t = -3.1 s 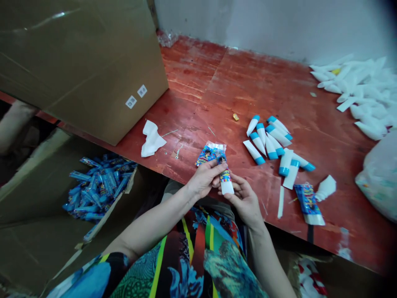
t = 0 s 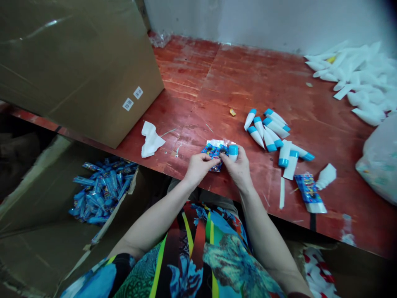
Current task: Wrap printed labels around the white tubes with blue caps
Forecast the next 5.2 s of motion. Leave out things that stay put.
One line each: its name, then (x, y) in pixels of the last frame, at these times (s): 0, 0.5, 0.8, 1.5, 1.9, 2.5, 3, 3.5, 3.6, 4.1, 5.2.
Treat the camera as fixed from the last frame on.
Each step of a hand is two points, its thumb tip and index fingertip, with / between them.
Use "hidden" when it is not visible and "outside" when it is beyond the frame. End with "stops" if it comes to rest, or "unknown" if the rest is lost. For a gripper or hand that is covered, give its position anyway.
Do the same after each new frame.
white tube with blue cap: (233, 153) (229, 153) (234, 150) (230, 155) (231, 157) (224, 175) (223, 174) (224, 171) (223, 171) (222, 172) (226, 171)
blue printed label sleeve: (217, 152) (214, 154) (216, 152) (217, 157) (217, 161) (214, 156) (216, 159) (221, 150) (220, 151) (216, 160) (217, 155)
left hand: (227, 157)/(213, 165) (213, 159)/(209, 164) (217, 160)/(210, 165) (219, 151)/(211, 161) (219, 151)/(210, 160) (213, 146)/(208, 162) (215, 148)/(211, 163) (219, 149)/(213, 169) (218, 148)/(212, 166) (214, 148)/(207, 159) (229, 156)/(221, 169)
right hand: (220, 152)/(226, 148) (218, 153)/(221, 146) (220, 148)/(225, 144) (216, 155)/(222, 149) (220, 152)/(224, 150) (215, 177)/(220, 159) (215, 175)/(217, 160) (216, 173)/(219, 160) (215, 173)/(219, 160) (214, 174)/(219, 159) (219, 170)/(221, 163)

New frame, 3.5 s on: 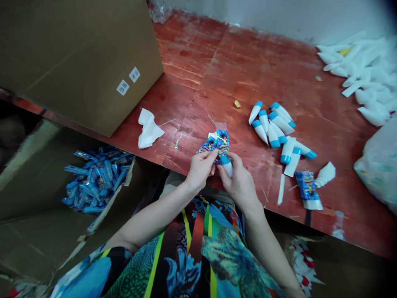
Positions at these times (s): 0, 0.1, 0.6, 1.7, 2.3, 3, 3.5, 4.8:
white tube with blue cap: (226, 166) (226, 166) (225, 167) (230, 167) (223, 167) (208, 153) (210, 157) hidden
blue printed label sleeve: (223, 143) (222, 144) (217, 153) (219, 148) (220, 158) (209, 157) (211, 163) hidden
left hand: (222, 143)/(215, 163) (221, 141)/(214, 160) (217, 141)/(209, 152) (233, 150)/(223, 164) (228, 143)/(223, 154) (219, 149)/(216, 156) (219, 154)/(215, 161) unknown
right hand: (217, 167)/(221, 153) (216, 167)/(220, 153) (215, 168)/(220, 153) (221, 164)/(223, 157) (221, 177)/(220, 157) unknown

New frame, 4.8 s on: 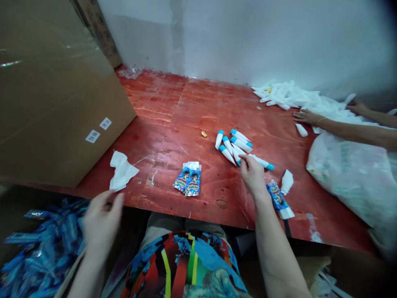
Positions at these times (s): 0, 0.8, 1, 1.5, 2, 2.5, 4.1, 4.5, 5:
white tube with blue cap: (227, 155) (223, 166) (213, 176) (210, 177) (213, 178) (211, 178) (204, 217) (202, 230) (206, 230)
blue printed label sleeve: (193, 183) (192, 177) (199, 173) (197, 179) (189, 184) (194, 180) (195, 199) (188, 207) (192, 203)
right hand: (238, 161)/(231, 158) (218, 169)/(218, 160) (206, 178)/(208, 173) (199, 181)/(203, 175) (204, 180)/(206, 178) (195, 184)/(202, 179) (197, 222)/(200, 198) (197, 234)/(202, 212) (200, 235)/(205, 212)

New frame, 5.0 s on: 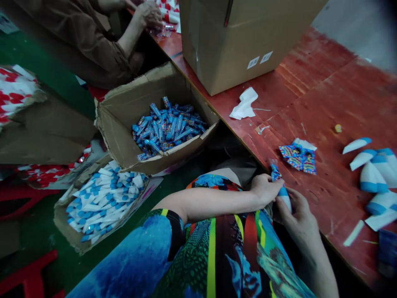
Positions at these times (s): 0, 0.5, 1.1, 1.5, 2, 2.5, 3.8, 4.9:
white tube with blue cap: (284, 199) (284, 194) (296, 178) (306, 174) (314, 171) (329, 165) hidden hidden
blue printed label sleeve: (275, 172) (276, 171) (298, 158) (307, 152) (319, 145) (333, 150) hidden hidden
white tube with blue cap: (363, 159) (363, 159) (363, 159) (363, 159) (363, 159) (363, 159) (363, 159) (302, 151)
right hand: (274, 197)/(279, 188) (274, 193)/(284, 187) (287, 177)/(295, 164) (294, 171)/(298, 162) (317, 171)/(309, 162) (328, 170)/(324, 158) (351, 166)/(340, 161) (296, 150)/(297, 145)

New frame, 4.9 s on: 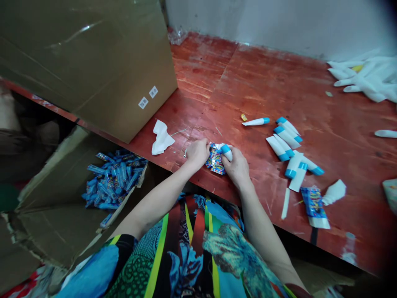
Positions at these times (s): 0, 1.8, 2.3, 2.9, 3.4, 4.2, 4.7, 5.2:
white tube with blue cap: (226, 152) (242, 150) (229, 168) (228, 168) (225, 162) (225, 160) (201, 153) hidden
blue printed label sleeve: (216, 159) (223, 158) (220, 159) (220, 159) (216, 147) (226, 165) (204, 159) hidden
white tube with blue cap: (298, 176) (298, 176) (298, 176) (298, 176) (298, 176) (298, 176) (298, 176) (301, 167)
left hand: (208, 145)/(208, 148) (221, 150)/(216, 156) (219, 147)/(214, 155) (217, 148)/(215, 156) (227, 148)/(217, 158) (237, 155)/(225, 165) (215, 154)/(206, 160) (152, 153)/(154, 158)
right hand: (221, 156)/(222, 149) (230, 148)/(230, 144) (224, 168)/(225, 156) (222, 166)/(221, 157) (223, 167)/(225, 159) (222, 175)/(227, 166) (222, 175)/(225, 167) (296, 168)/(296, 164)

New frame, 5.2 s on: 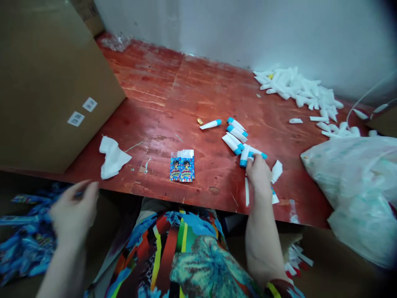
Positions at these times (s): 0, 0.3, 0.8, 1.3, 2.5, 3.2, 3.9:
white tube with blue cap: (211, 124) (211, 124) (211, 124) (192, 131) (193, 171) (192, 171) (192, 167)
blue printed label sleeve: (187, 168) (187, 168) (187, 168) (186, 169) (181, 160) (180, 162) (182, 169)
white tube with blue cap: (250, 159) (236, 161) stops
white tube with blue cap: (257, 153) (249, 149) (253, 153) stops
white tube with blue cap: (231, 145) (231, 145) (216, 147) (204, 157) hidden hidden hidden
white tube with blue cap: (236, 133) (236, 133) (222, 135) (220, 140) stops
left hand: (98, 181)/(104, 185) (169, 166)/(171, 164) (174, 164)/(174, 165) (171, 166)/(173, 167) (184, 158)/(174, 149) (185, 163)/(178, 175) (182, 155)/(176, 169)
right hand: (248, 160)/(247, 157) (242, 146)/(245, 141) (216, 136)/(220, 129) (194, 136)/(194, 132) (184, 169)/(191, 162) (184, 167)/(191, 163) (183, 162)/(189, 159)

